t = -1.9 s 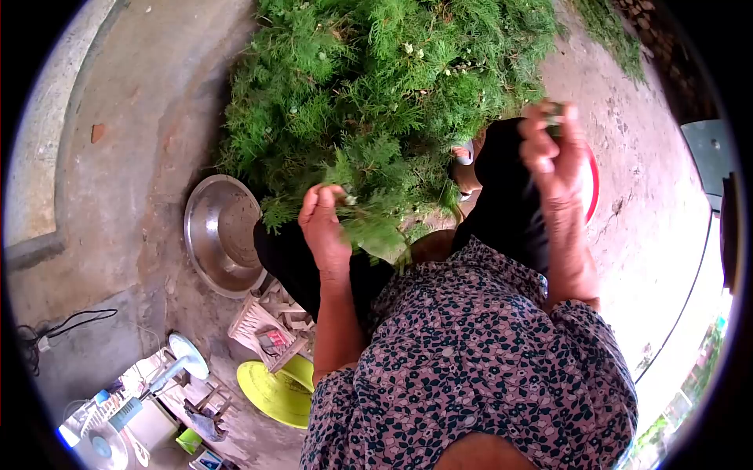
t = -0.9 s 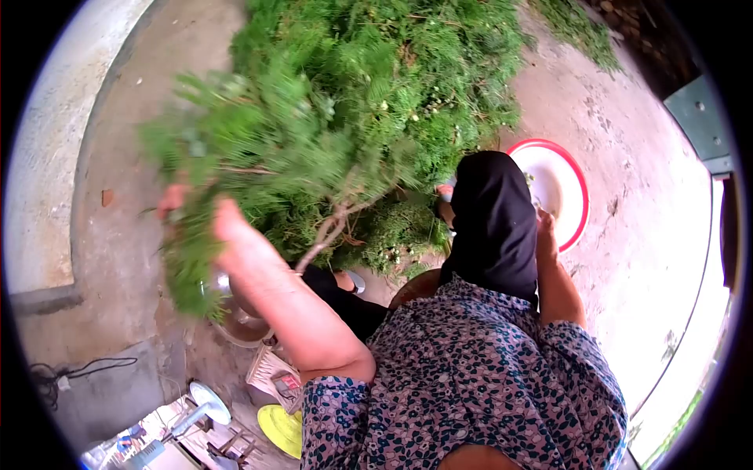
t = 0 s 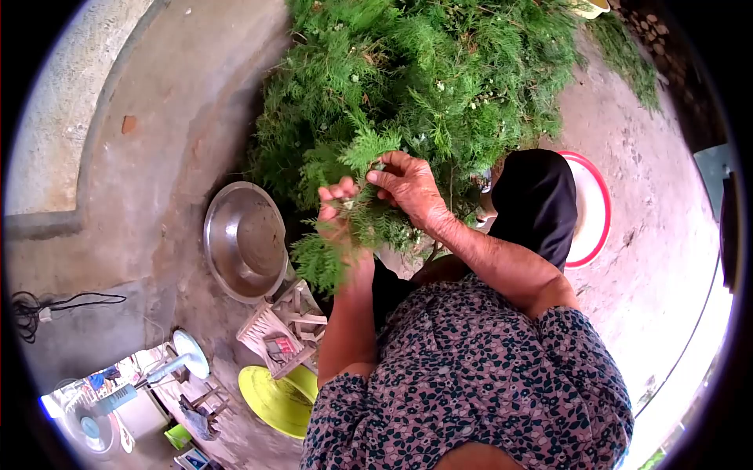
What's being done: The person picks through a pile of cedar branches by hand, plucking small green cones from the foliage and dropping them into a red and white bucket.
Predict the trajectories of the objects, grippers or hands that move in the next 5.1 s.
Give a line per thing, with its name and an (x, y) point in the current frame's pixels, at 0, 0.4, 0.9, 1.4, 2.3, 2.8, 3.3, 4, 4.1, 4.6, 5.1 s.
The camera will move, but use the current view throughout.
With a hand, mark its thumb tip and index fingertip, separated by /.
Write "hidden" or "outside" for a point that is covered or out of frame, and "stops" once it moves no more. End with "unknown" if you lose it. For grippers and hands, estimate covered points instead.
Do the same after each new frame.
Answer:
leafy cedar branch: (365, 206) (377, 218) (371, 224) (369, 217) (376, 223) (387, 206) (385, 213) (376, 203) (378, 205) (378, 202) (373, 198)
left hand: (319, 191)/(336, 196) (373, 188)/(375, 176) (356, 189)/(369, 193) (353, 187)/(366, 191) (350, 195)/(370, 205) (348, 189)/(367, 190) (393, 179)/(390, 177) (340, 182)/(355, 196) (329, 185)/(346, 198) (313, 196)/(327, 214) (304, 200)/(322, 217)
right hand: (370, 174)/(373, 163) (374, 179)/(372, 167) (394, 148)/(384, 154) (374, 224)/(366, 208) (401, 160)/(390, 169) (444, 141)/(420, 145) (404, 169)/(392, 169) (522, 128)/(511, 119) (582, 135)/(574, 123) (575, 219)/(572, 212) (412, 195)/(416, 176)

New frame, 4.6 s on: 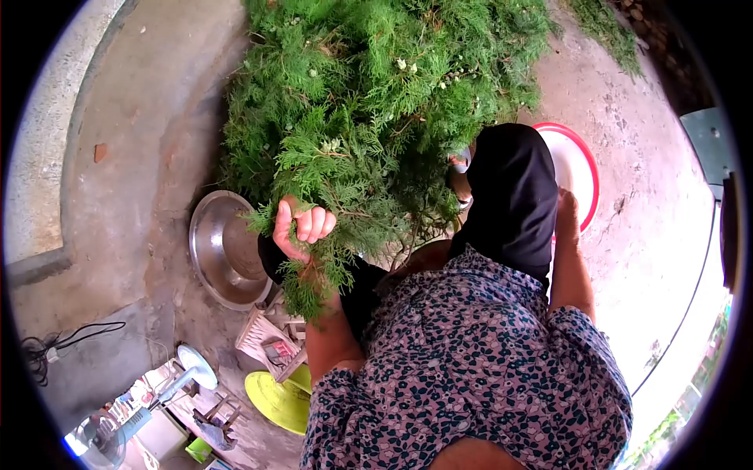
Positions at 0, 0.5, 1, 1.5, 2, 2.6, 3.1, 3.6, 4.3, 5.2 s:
leafy cedar branch: (347, 200) (339, 198) (335, 194) (342, 155) (332, 169) (327, 176) (338, 179) (346, 185) (347, 188) (349, 193)
left hand: (280, 202)/(295, 220) (268, 210)/(288, 225) (257, 208)/(278, 202) (345, 213)/(332, 203) (357, 183)/(335, 174) (361, 168)/(347, 162) (374, 187)/(358, 167) (386, 194)/(375, 180) (386, 206)/(381, 199) (404, 206)/(402, 209)
right hand: (562, 191)/(558, 184) (383, 187)/(387, 166) (388, 163)/(385, 165) (387, 152)/(388, 151) (371, 178)/(373, 174) (371, 178)/(381, 160) (382, 178)/(384, 186) (431, 138)/(411, 150) (459, 114)/(454, 117) (387, 196)/(389, 178)

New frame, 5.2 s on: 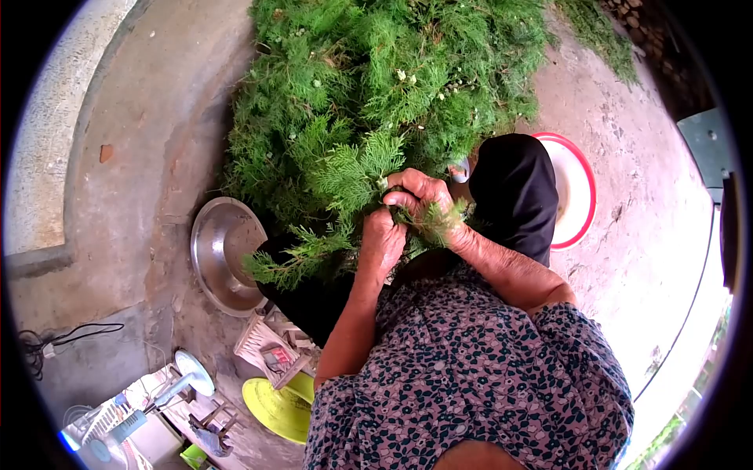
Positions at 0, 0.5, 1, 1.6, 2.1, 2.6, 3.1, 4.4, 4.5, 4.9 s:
leafy cedar branch: (351, 200) (354, 199) (355, 198) (359, 202) (360, 208) (342, 194) (323, 197) (317, 188) stops
left hand: (403, 213)/(401, 216) (395, 213)/(388, 217) (400, 215)/(395, 214) (404, 214)/(402, 212) (402, 217)/(405, 209) (353, 196)/(353, 196) (263, 179)/(274, 170) (338, 173)/(329, 197) (345, 183)/(343, 190) (371, 192)/(366, 193)
right hand: (387, 202)/(389, 185) (397, 184)/(388, 182) (406, 166)/(397, 175) (440, 143)/(429, 161) (409, 186)/(401, 166) (550, 93)/(538, 97) (554, 200)/(553, 191) (394, 173)/(387, 183) (393, 173)/(384, 181) (369, 164)/(360, 177)

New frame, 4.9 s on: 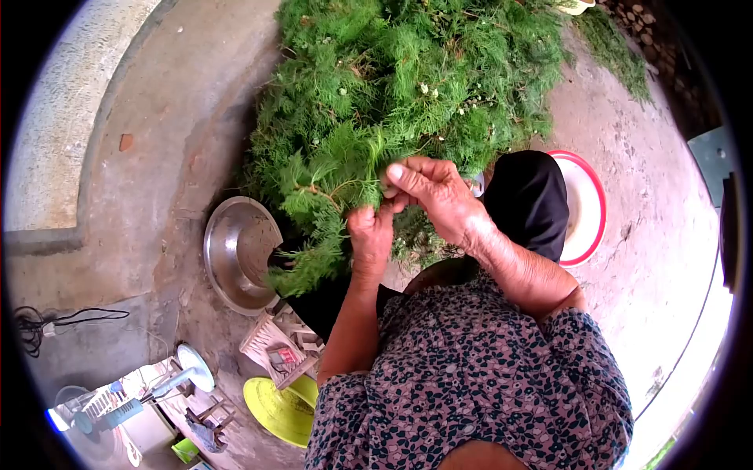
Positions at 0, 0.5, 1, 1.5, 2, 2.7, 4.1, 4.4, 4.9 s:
leafy cedar branch: (344, 194) (337, 191) (341, 198) (341, 201) (352, 208) (358, 211) stops
left hand: (393, 198)/(388, 199) (373, 195)/(379, 201) (379, 206)/(383, 203) (367, 205)/(378, 201) (378, 226)/(381, 220) (383, 221)/(376, 213) (393, 218)/(386, 211) (382, 217)/(363, 203) (391, 215)/(377, 205)
right hand: (395, 171)/(385, 183) (395, 181)/(390, 170) (379, 201)/(378, 193) (399, 174)/(388, 178) (404, 170)/(386, 190) (420, 152)/(402, 167) (405, 175)/(410, 183) (416, 174)/(405, 185) (404, 188)/(404, 198)

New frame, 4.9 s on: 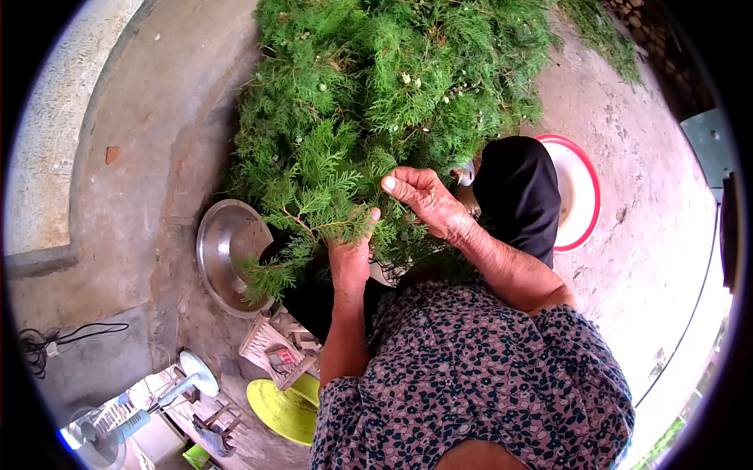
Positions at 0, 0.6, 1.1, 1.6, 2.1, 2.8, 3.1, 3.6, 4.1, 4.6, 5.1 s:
leafy cedar branch: (347, 209) (344, 206) (329, 200) (309, 176) (327, 170) (325, 184) (342, 204) (363, 203) (367, 236) (359, 210) (325, 194)
left hand: (375, 213)/(361, 203) (344, 214)/(342, 207) (239, 207)/(265, 185) (217, 185)/(248, 170) (237, 164)/(263, 161) (273, 213)/(279, 197) (282, 205)/(275, 186) (367, 196)/(374, 192) (405, 235)/(416, 232) (371, 199)/(380, 195) (355, 192)/(365, 194)
right hand: (386, 184)/(388, 195) (439, 148)/(427, 142) (555, 183)/(558, 180) (567, 163)/(570, 166) (466, 155)/(464, 138) (372, 166)/(370, 173) (361, 192)/(360, 196) (371, 158)/(371, 165) (554, 138)/(550, 131) (569, 163)/(567, 154) (378, 197)/(370, 170)

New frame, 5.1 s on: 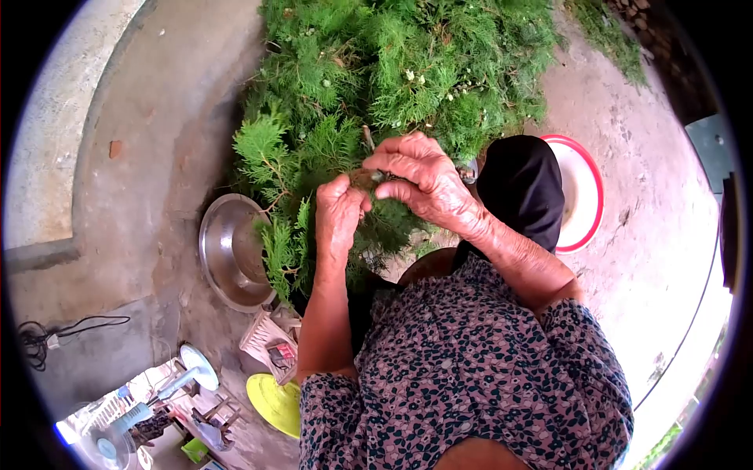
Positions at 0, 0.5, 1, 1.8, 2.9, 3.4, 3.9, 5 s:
leafy cedar branch: (329, 188) (318, 207) (280, 224) (300, 248) (292, 245) (304, 257) (303, 265) (306, 251)
left hand: (359, 187)/(369, 189) (371, 194)/(378, 190) (189, 180)/(204, 167) (219, 297)/(211, 298) (340, 226)/(341, 221) (278, 226)/(280, 234) (303, 261)/(308, 253) (349, 243)/(346, 240)
right hand: (383, 192)/(375, 165) (375, 181)/(368, 173) (392, 196)/(390, 206) (365, 208)/(374, 222) (349, 180)/(351, 199) (363, 233)/(372, 246) (368, 258)/(365, 248) (355, 230)/(355, 222)

